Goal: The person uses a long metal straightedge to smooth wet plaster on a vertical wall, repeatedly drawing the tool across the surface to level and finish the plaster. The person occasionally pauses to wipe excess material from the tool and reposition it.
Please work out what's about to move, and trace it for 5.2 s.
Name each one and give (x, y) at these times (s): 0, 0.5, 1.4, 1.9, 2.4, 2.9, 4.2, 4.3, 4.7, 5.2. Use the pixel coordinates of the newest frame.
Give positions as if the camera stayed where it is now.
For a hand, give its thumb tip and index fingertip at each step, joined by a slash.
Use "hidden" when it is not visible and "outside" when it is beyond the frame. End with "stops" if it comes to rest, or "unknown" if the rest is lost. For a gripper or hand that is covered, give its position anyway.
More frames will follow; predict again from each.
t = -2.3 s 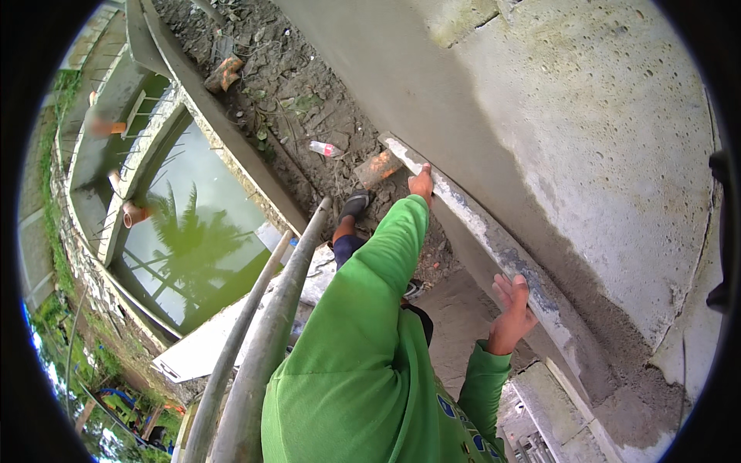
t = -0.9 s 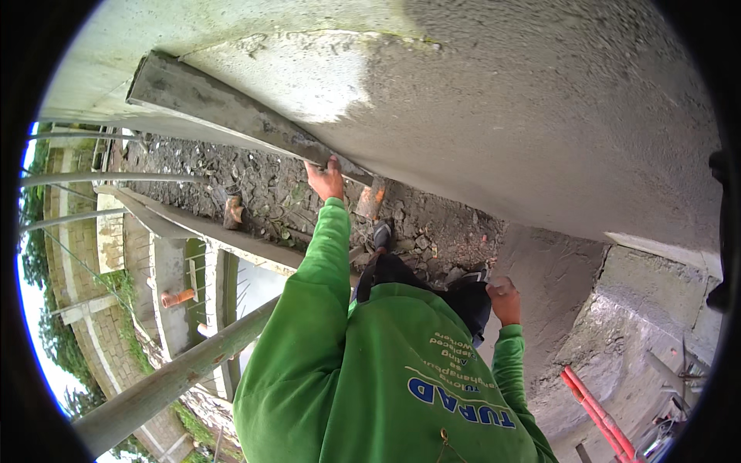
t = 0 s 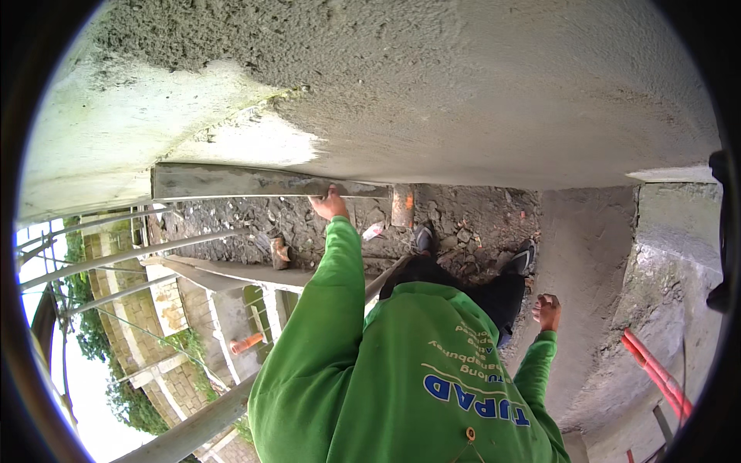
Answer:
long metal straightedge: (269, 183) (276, 178) (273, 177) (271, 177) (271, 179) (246, 192) (243, 178) (265, 175) (251, 172) (265, 177)
left hand: (331, 184)/(312, 184) (327, 176)/(310, 174) (308, 178)/(292, 177) (306, 180)/(285, 180) (306, 180)/(285, 179) (267, 186)/(252, 188) (273, 175)/(264, 185) (292, 175)/(281, 181) (286, 175)/(275, 181) (296, 175)/(285, 181)
right hand: (540, 295)/(540, 296) (518, 291)/(518, 291) (519, 279)/(520, 277) (515, 275)/(519, 275) (517, 280)/(518, 280) (522, 290)/(522, 289) (556, 251)/(558, 249) (547, 257)/(549, 254) (546, 263)/(548, 260) (553, 265)/(554, 263)

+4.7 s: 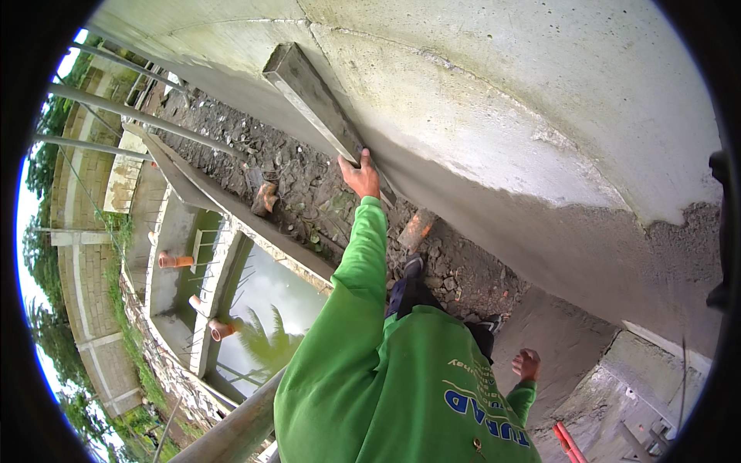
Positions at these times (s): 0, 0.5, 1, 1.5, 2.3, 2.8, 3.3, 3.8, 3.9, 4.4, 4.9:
long metal straightedge: (330, 120) (342, 136) (321, 144) (362, 153) (365, 168) (368, 169) (371, 170) (369, 165) (369, 165) (367, 160) (371, 148)
left hand: (366, 150)/(347, 147) (377, 158)/(357, 154) (356, 164)/(339, 154) (373, 162)/(360, 153) (378, 172)/(359, 162) (378, 177)/(364, 163) (371, 168)/(349, 155) (370, 166)/(352, 151) (370, 167)/(352, 152) (375, 161)/(351, 154) (379, 159)/(355, 150)
right hand: (522, 350)/(522, 348) (525, 354)/(525, 352) (526, 343)/(526, 341) (498, 358)/(498, 355) (496, 372)/(496, 370) (493, 364)/(493, 363) (484, 368)/(484, 367) (497, 352)/(497, 350) (499, 350)/(498, 348) (505, 339)/(502, 338) (510, 330)/(511, 326)

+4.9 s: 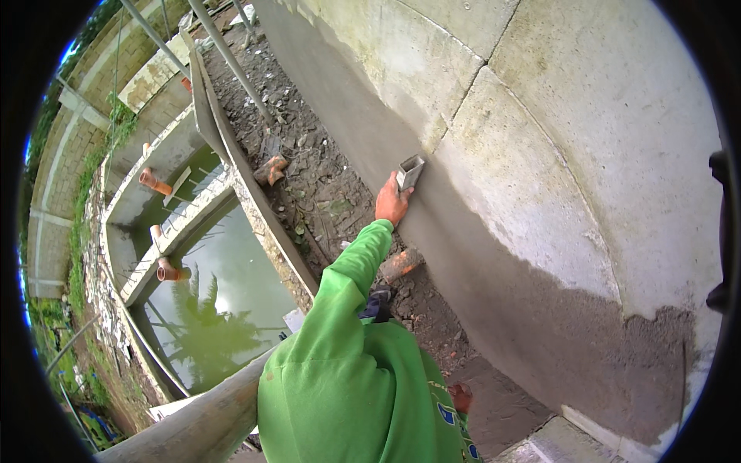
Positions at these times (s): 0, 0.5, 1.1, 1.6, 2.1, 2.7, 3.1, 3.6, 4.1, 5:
long metal straightedge: (408, 176) (407, 175) (406, 176) (407, 176) (407, 176) (404, 176) (397, 191) (360, 158) (362, 194) (446, 258)
left hand: (410, 189)/(392, 171) (407, 189)/(390, 172) (408, 189)/(390, 172) (408, 189)/(392, 173) (409, 189)/(391, 173) (407, 187)/(387, 170) (398, 172)/(385, 156) (342, 107)/(308, 111) (356, 165)/(336, 165) (457, 265)/(446, 246)
right hand: (452, 386)/(453, 383) (451, 388)/(449, 384) (450, 390)/(449, 384) (453, 389)/(454, 384) (451, 388)/(451, 382) (455, 375)/(452, 372) (433, 386)/(431, 384) (434, 398)/(432, 396) (436, 380)/(438, 377) (464, 369)/(459, 373)

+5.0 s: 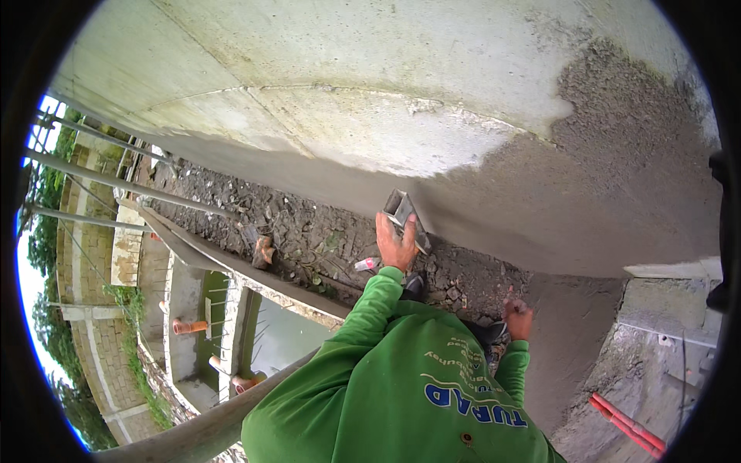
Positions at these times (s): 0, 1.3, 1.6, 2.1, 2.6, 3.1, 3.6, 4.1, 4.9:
long metal straightedge: (408, 220) (507, 279) (450, 255) (409, 223) (407, 223) (387, 216) (336, 207) (339, 196) (384, 214)
left hand: (420, 219)/(402, 210) (417, 252)/(423, 264) (386, 231)/(392, 229) (366, 201)/(366, 200) (364, 203)/(366, 202) (359, 199)/(359, 201) (293, 184)/(286, 195) (297, 176)/(287, 192) (365, 200)/(353, 211)
right hand: (509, 302)/(507, 308) (629, 330)/(622, 322) (578, 302)/(570, 294) (512, 348)/(505, 347) (497, 340)/(495, 340) (504, 337)/(503, 336) (499, 385)/(500, 385) (513, 363)/(515, 363) (502, 375)/(504, 369)

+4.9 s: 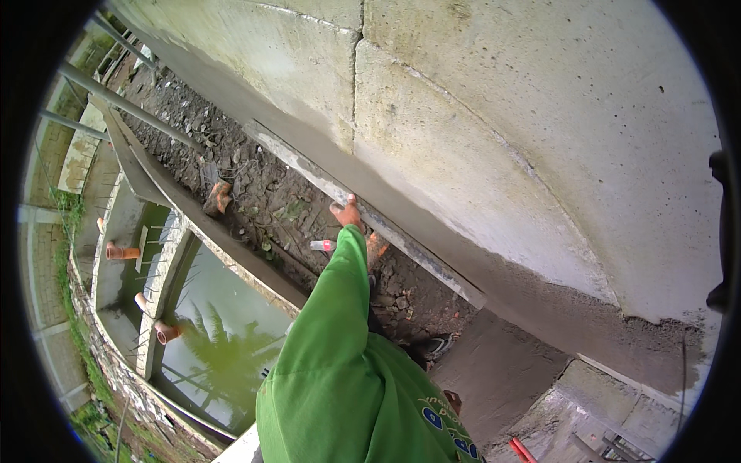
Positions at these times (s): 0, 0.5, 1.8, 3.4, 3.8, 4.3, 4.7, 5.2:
long metal straightedge: (366, 213) (367, 212) (476, 351) (512, 336) stops
left hand: (351, 193)/(333, 198) (335, 178)/(319, 187) (423, 285)/(418, 293) (332, 142)/(307, 126) (327, 136)/(302, 122) (324, 135)/(302, 122) (322, 133)/(301, 124) (326, 137)/(301, 124)
right hand: (437, 398)/(440, 393) (431, 389)/(431, 386) (540, 412)/(525, 411) (543, 339)/(543, 343) stops

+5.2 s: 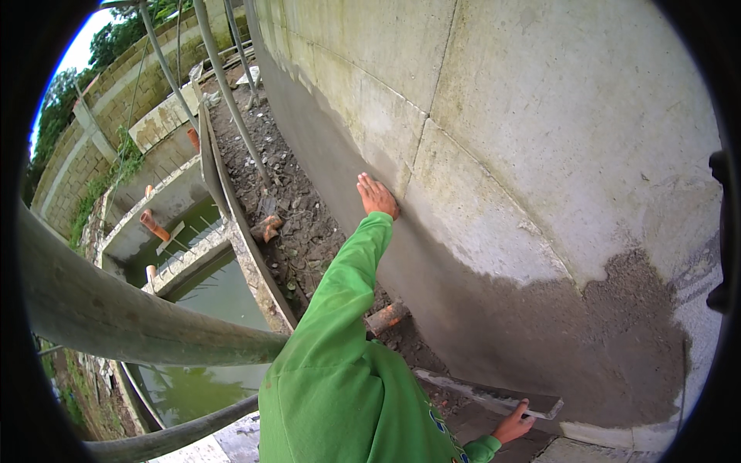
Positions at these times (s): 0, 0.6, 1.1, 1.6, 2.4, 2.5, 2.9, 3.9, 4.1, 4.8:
long metal straightedge: (493, 396) (490, 396) (493, 408) (475, 424) (467, 423) (468, 422) (470, 420) (481, 425) (480, 429) (480, 431)
left hand: (387, 197)/(373, 181) (367, 253)/(359, 232) (351, 315)/(355, 310) (360, 326)/(360, 323) (347, 323)/(348, 324) (349, 323)/(350, 325) (356, 321)/(363, 320) (343, 307)/(348, 308) (366, 311)/(370, 313) (373, 273)/(373, 269)
right hand: (528, 401)/(528, 409) (528, 404)/(526, 411) (519, 418)/(518, 424) (497, 450)/(489, 455) (483, 453)/(475, 457) (484, 450)/(478, 453) (483, 443)/(479, 447) (485, 439)/(480, 445) (486, 442)/(483, 447) (470, 420)/(469, 427)

